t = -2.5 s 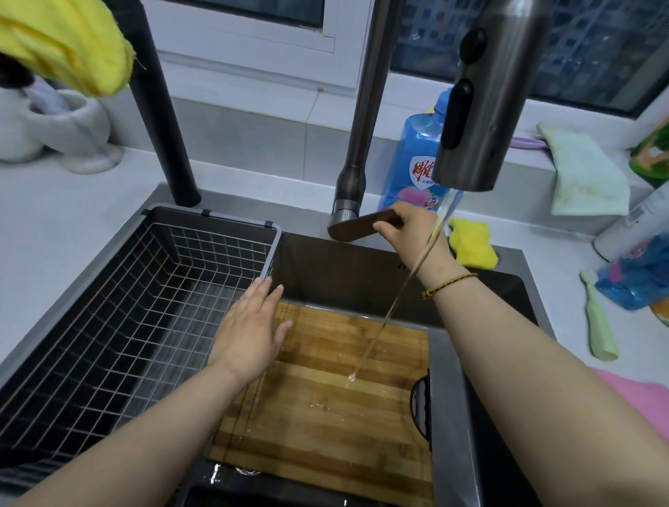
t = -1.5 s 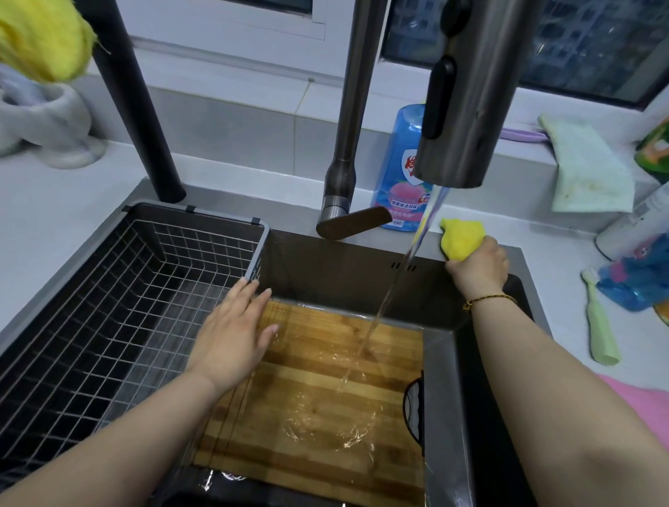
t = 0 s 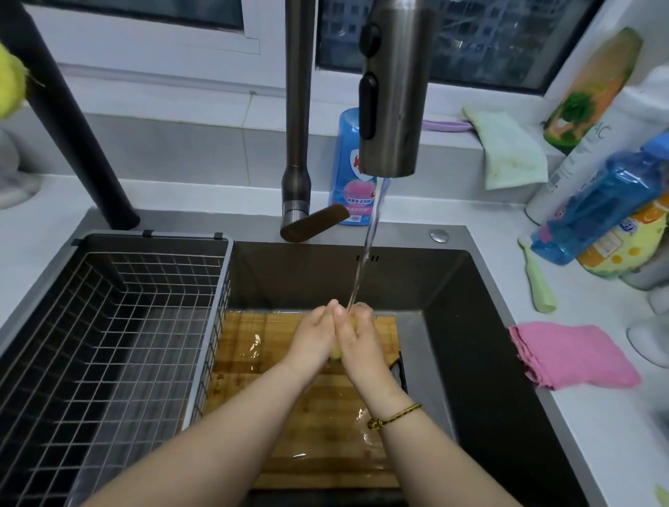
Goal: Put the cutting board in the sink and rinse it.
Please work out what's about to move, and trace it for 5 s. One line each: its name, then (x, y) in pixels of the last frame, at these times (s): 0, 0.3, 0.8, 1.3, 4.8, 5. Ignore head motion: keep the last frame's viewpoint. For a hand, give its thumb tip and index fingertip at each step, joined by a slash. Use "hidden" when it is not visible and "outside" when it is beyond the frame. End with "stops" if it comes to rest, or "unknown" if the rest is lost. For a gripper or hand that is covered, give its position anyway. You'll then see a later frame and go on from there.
yellow and green sponge: (338, 340) (350, 343) (346, 341) (342, 339) (427, 114) (457, 161)
left hand: (334, 296)/(350, 307) (338, 300)/(351, 326) (352, 301)/(356, 335) (339, 308)/(339, 306) unknown
right hand: (336, 301)/(336, 313) (360, 308)/(344, 323) (361, 306)/(339, 310) (358, 311)/(351, 312) (422, 117)/(417, 111) (450, 161)/(449, 144)

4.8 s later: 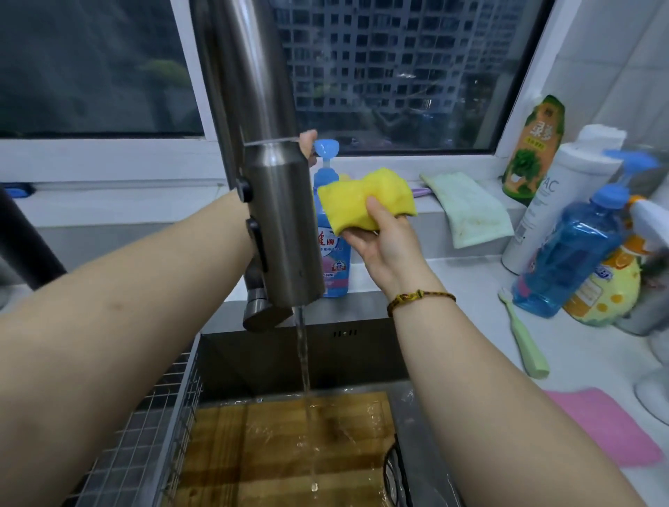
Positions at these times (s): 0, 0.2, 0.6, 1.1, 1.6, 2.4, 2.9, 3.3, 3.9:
yellow and green sponge: (366, 200) (398, 243) (426, 465) outside outside outside outside (296, 493) (394, 496)
right hand: (364, 201)/(362, 193) (394, 243)/(394, 224) (422, 466)/(417, 448) outside (299, 502)/outside (261, 479)/outside (284, 460)/(282, 487) (308, 457)/(315, 459) (430, 456)/(420, 467)

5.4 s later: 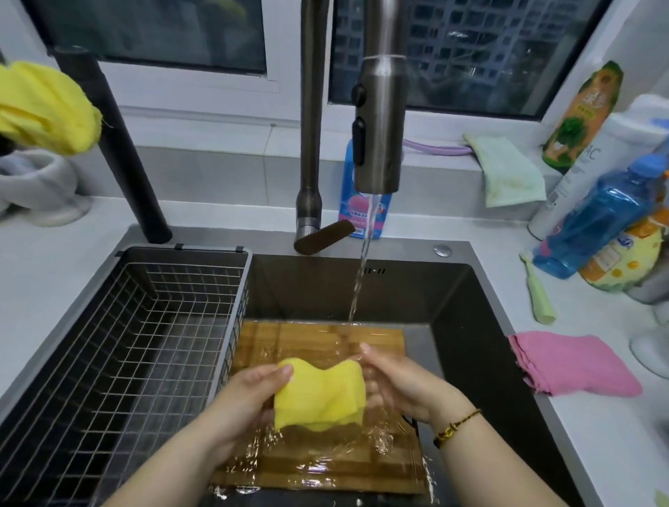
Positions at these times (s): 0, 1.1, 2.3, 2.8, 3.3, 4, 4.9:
wooden cutting board with black handle: (319, 437) (367, 382) (391, 373) (348, 459) (284, 435) outside outside
yellow and green sponge: (320, 394) (469, 368) (469, 373) (457, 361) (459, 374) (267, 395) (244, 412)
left hand: (292, 365)/(306, 369) (406, 372)/(419, 386) (405, 350)/(425, 360) (346, 321)/(370, 326) (265, 279)/(279, 275) (30, 309)/outside (75, 379)/(42, 369)
right hand: (353, 345)/(335, 367) (473, 354)/(464, 351) (471, 360)/(459, 356) (456, 351)/(449, 341) (457, 365)/(445, 353) (258, 378)/(273, 348) (241, 395)/(250, 373)

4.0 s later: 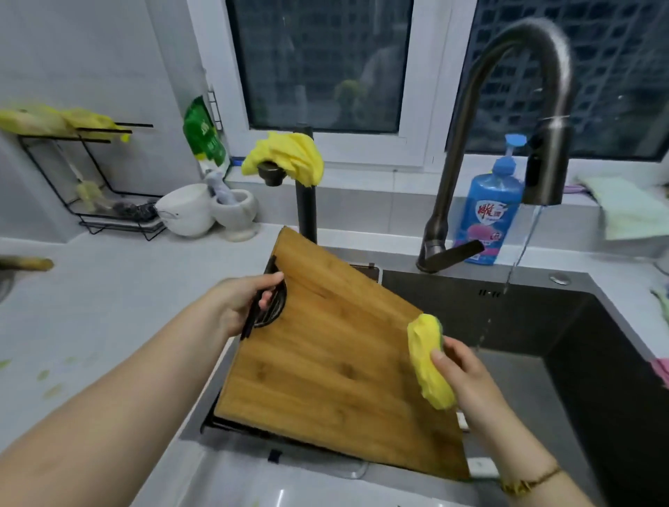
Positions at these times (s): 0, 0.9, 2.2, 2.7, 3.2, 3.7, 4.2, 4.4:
wooden cutting board with black handle: (340, 361) (343, 368) (513, 344) (500, 357) (502, 345) (515, 354) (512, 351) (506, 346)
yellow and green sponge: (430, 360) (405, 375) (500, 304) (515, 378) (490, 391) (527, 313) (538, 321) (520, 328)
left hand: (285, 277)/(276, 285) (293, 332)/(286, 317) (472, 317)/(480, 302) (453, 335)/(455, 318) (454, 336)/(458, 320) (477, 338)/(488, 321) (469, 341)/(483, 317) (476, 338)/(478, 313)
right hand: (428, 341)/(428, 327) (404, 361)/(407, 347) (502, 300)/(503, 282) (515, 365)/(517, 351) (494, 380)/(493, 357) (537, 307)/(537, 292) (544, 310)/(545, 304) (527, 322)/(525, 314)

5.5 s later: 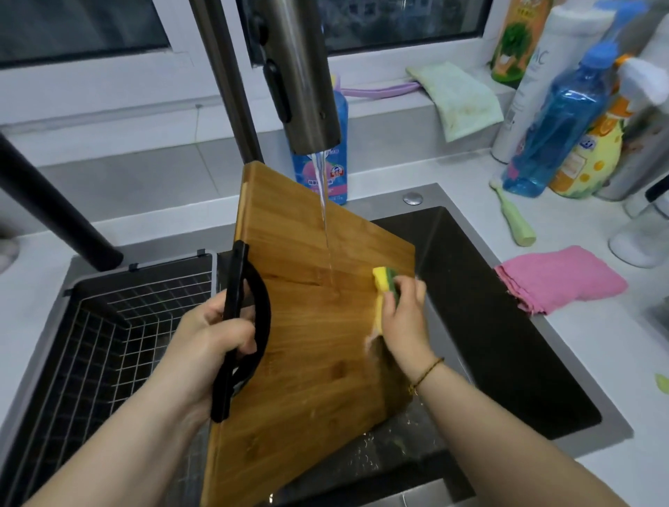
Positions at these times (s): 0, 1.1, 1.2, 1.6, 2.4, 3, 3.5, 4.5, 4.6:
wooden cutting board with black handle: (314, 329) (304, 331) (306, 333) (307, 317) (316, 388) (410, 453) (401, 320) (353, 358) (341, 351)
yellow and green sponge: (383, 296) (363, 365) (377, 364) (370, 347) (398, 334) (413, 378) (414, 355) (433, 351) (421, 347)
left hand: (255, 359)/(276, 311) (237, 356)/(256, 307) (239, 357)/(258, 315) (250, 351)/(274, 302) (245, 398)/(256, 404) (328, 497)/(453, 405) (342, 333)/(400, 279) (370, 393)/(346, 302) (357, 362)/(318, 276)
right hand: (389, 287)/(390, 277) (359, 353)/(366, 346) (376, 352)/(376, 343) (369, 331)/(372, 327) (401, 317)/(403, 309) (430, 346)/(411, 340) (425, 331)/(415, 329) (411, 409)/(400, 327) (415, 398)/(394, 320)

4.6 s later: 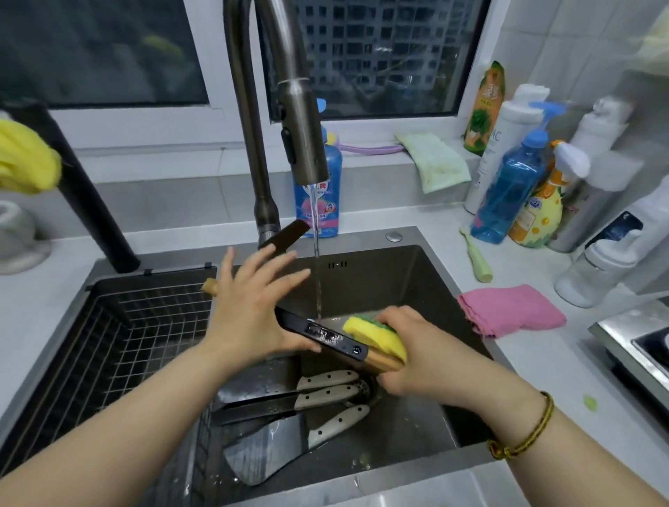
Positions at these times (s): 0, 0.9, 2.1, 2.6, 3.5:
wooden cutting board with black handle: (314, 337) (297, 353) (348, 337) (321, 344) (319, 334)
yellow and green sponge: (375, 338) (355, 360) (345, 271) (355, 340) (357, 297)
left hand: (323, 343)/(302, 282) (291, 350)/(294, 341) (314, 328)/(303, 311) (283, 323)/(277, 311) (277, 329)/(266, 310)
right hand: (367, 376)/(357, 317) (342, 366)/(336, 338) (341, 271)/(349, 274) (346, 324)/(352, 329) (357, 292)/(359, 293)

